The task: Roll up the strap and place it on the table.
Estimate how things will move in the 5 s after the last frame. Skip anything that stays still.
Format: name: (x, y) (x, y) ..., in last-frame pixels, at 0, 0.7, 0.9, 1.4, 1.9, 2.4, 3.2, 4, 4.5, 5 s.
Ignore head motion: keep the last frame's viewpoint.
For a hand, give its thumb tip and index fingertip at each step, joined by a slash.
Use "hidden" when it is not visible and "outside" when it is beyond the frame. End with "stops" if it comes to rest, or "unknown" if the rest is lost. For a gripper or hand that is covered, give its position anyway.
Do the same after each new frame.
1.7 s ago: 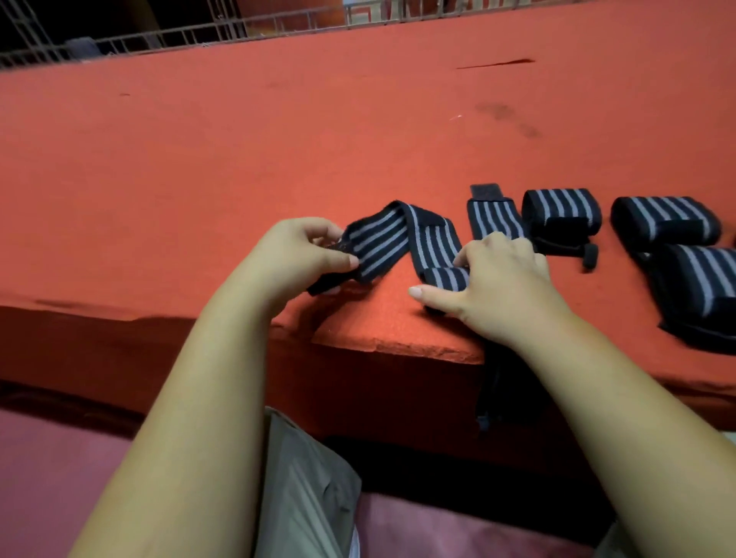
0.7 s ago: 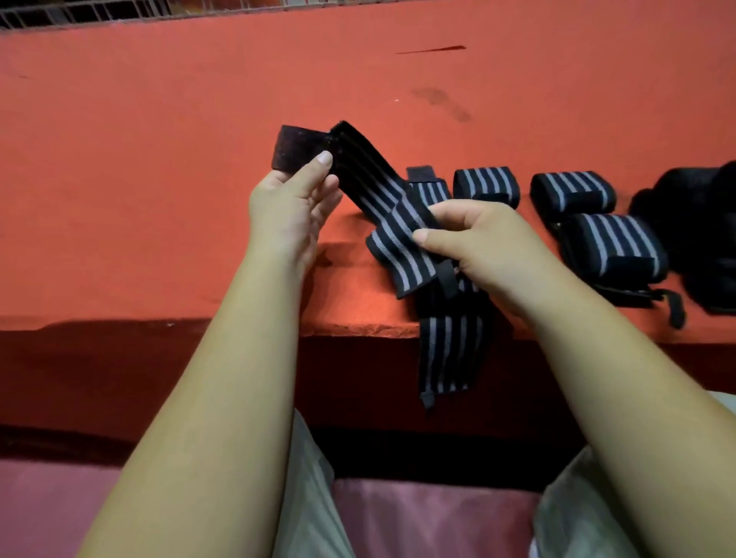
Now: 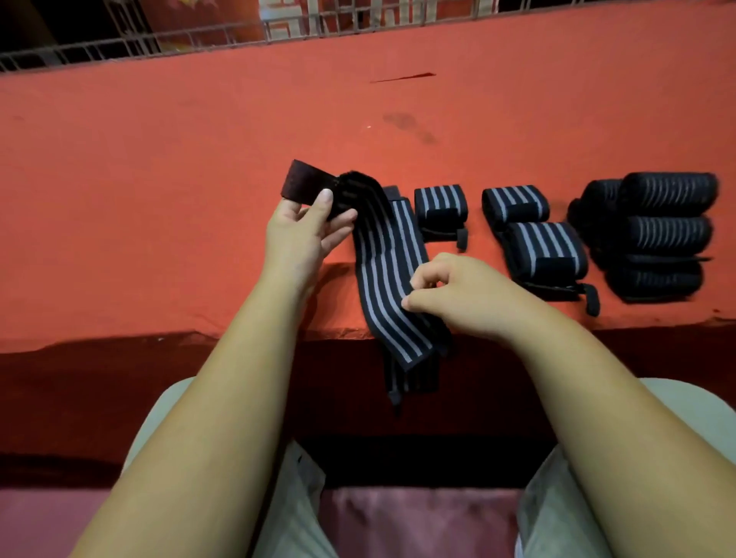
black strap with grey stripes: (385, 253) (400, 247) (403, 250) (399, 269) (401, 273) (396, 231) (377, 266) (371, 287) (378, 271) (385, 278)
second black strap with grey stripes: (416, 370) hidden hidden hidden hidden hidden (391, 120) (373, 154) hidden hidden
left hand: (332, 196)/(330, 185) (347, 152)/(347, 152) (350, 159)/(346, 159) (370, 187)/(370, 190) (380, 198)/(373, 197) (365, 115)/(358, 108) (331, 150)/(338, 156) (322, 181)/(334, 190) (352, 185)/(354, 168) (361, 199)/(370, 177)
right hand: (406, 300)/(428, 308) (411, 271)/(439, 283) (419, 281)/(446, 289) (413, 243)/(438, 266) (412, 255)/(437, 267) (446, 167)/(435, 165) (414, 174)/(395, 188) (397, 185)/(373, 195) (402, 186)/(382, 184) (407, 202)/(394, 218)

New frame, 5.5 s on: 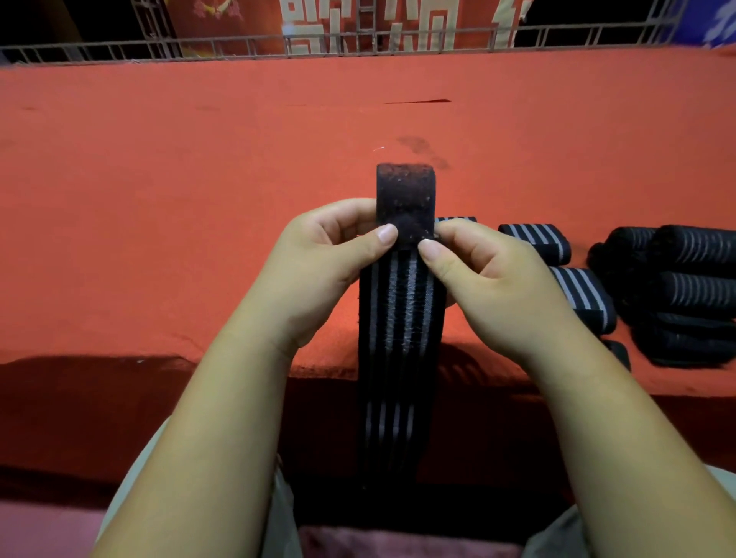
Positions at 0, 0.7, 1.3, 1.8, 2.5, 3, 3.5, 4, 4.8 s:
black strap with grey stripes: (400, 322) (406, 334) (404, 344) (410, 344) (414, 320) (395, 298) (398, 313) (404, 309) (409, 301)
left hand: (385, 240)/(401, 219) (371, 264)/(394, 235) (380, 260)/(397, 242) (407, 259)/(407, 247) (392, 274)/(396, 262) (370, 248)/(369, 241) (366, 258)/(372, 238) (376, 259)/(381, 248) (385, 266)/(398, 239)
right hand: (430, 244)/(414, 252) (441, 263)/(421, 228) (439, 264)/(438, 255) (443, 257)/(442, 228) (429, 269)/(419, 260) (418, 281)/(400, 284) (416, 280)/(397, 273) (420, 272)/(410, 251) (423, 261)/(413, 245)

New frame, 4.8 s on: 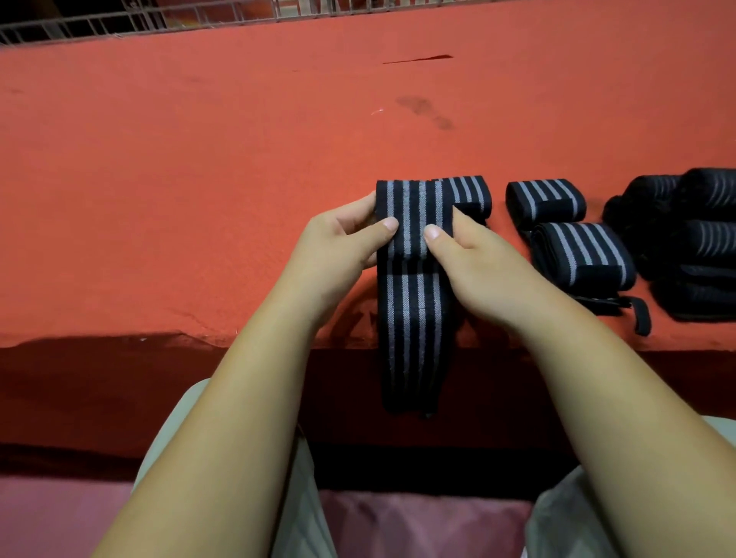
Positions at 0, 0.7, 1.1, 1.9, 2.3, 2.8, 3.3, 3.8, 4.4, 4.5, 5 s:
black strap with grey stripes: (414, 265) (407, 257) (410, 275) (418, 274) (417, 266) (418, 259) (416, 257) (413, 255) (418, 265) (416, 261) (420, 250)
left hand: (388, 228)/(400, 199) (381, 252)/(384, 215) (380, 251)/(391, 220) (402, 257)/(387, 206) (400, 259)/(392, 214) (396, 243)/(404, 235) (395, 251)/(403, 242) (388, 266)/(383, 237) (379, 244)/(376, 225) (381, 236)/(379, 220) (392, 236)/(390, 223)
right hand: (428, 221)/(416, 206) (430, 229)/(417, 198) (449, 203)/(416, 217) (437, 244)/(418, 214) (433, 226)/(422, 262) (437, 249)/(425, 234) (436, 249)/(419, 230) (451, 220)/(428, 232) (430, 249)/(417, 237) (427, 255)/(418, 232) (428, 250)/(440, 207)

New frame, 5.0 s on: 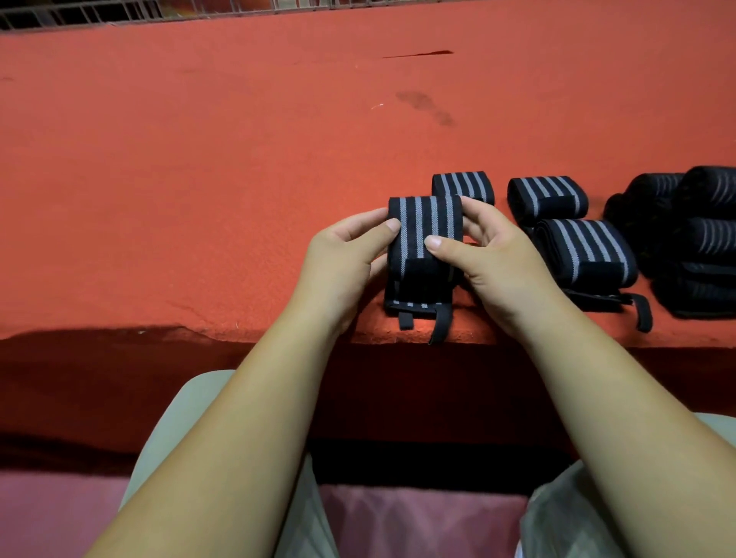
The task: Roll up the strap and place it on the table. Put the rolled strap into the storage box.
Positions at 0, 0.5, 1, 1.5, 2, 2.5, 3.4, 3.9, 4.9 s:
black strap with grey stripes: (423, 245) (428, 230) (420, 236) (421, 240) (419, 242) (405, 201) (387, 196) (375, 175) outside
rolled black striped strap: (463, 189) (463, 189) (463, 189) (463, 189) (463, 189) (463, 189) (447, 186) (426, 160) outside
left hand: (395, 230)/(394, 218) (407, 249)/(398, 196) (404, 246)/(405, 227) (407, 257)/(406, 239) (408, 260)/(405, 249) (392, 212)/(391, 208) (379, 206)/(372, 210) (363, 183)/(363, 188) outside/(505, 22)
right hand: (432, 244)/(444, 202) (438, 235)/(442, 192) (437, 236)/(421, 225) (443, 246)/(433, 232) (440, 243)/(435, 235) (487, 181)/(477, 190) (442, 196)/(464, 203) (426, 166)/(429, 180) outside/(596, 3)

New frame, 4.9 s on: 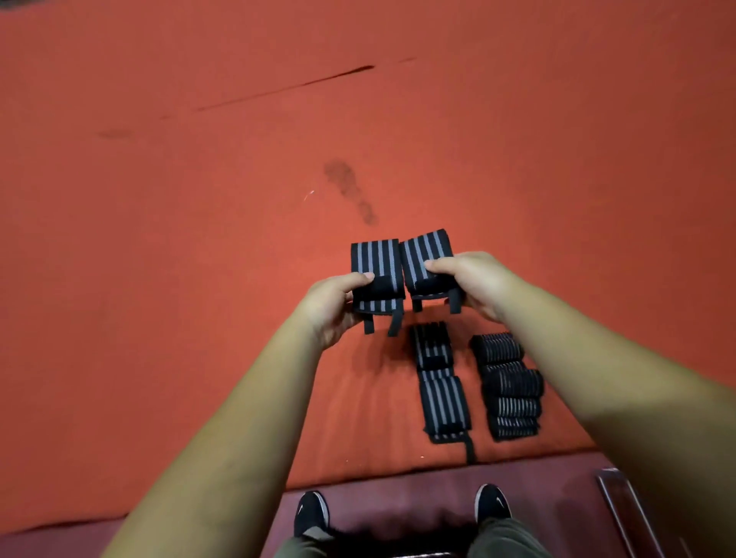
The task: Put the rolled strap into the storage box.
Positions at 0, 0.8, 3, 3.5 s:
black strap with grey stripes: (377, 274) (557, 254) hidden outside
rolled black striped strap: (428, 265) (626, 273) outside outside
left hand: (371, 281)/(374, 283) (548, 257)/(547, 261) unknown
right hand: (422, 267)/(428, 274) (620, 280)/(614, 278) outside outside

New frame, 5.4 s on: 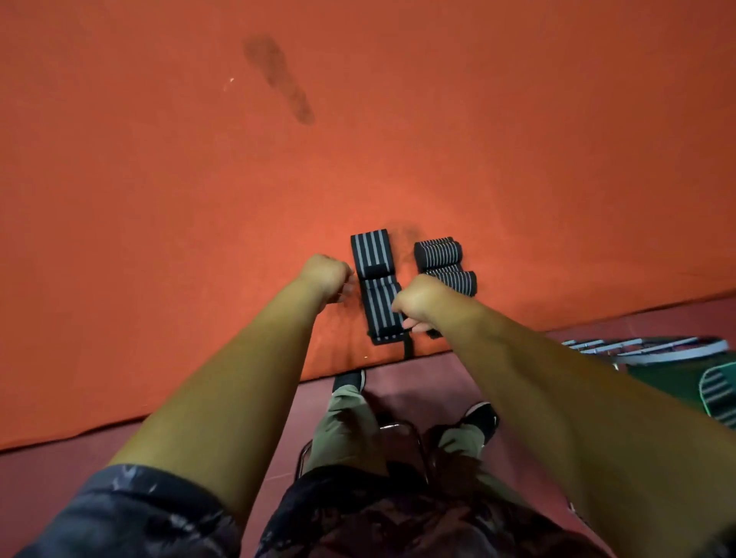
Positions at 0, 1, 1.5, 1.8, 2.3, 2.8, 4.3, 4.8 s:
rolled black striped strap: (373, 253) (376, 258) (327, 242) (363, 186) (590, 180) outside (720, 382) outside
rolled black striped strap: (383, 308) (373, 311) (354, 300) (392, 236) (667, 245) outside outside outside
left hand: (344, 276)/(350, 277) (371, 276)/(362, 263) (324, 255)/(314, 248) (353, 203)/(350, 198) (578, 178)/(581, 180) outside (687, 385)/(673, 372) (718, 395)/(696, 391)
right hand: (401, 303)/(403, 303) (366, 322)/(397, 309) (344, 319)/(367, 301) (387, 251)/(399, 228) (659, 244)/(651, 244) outside outside outside/(729, 447)

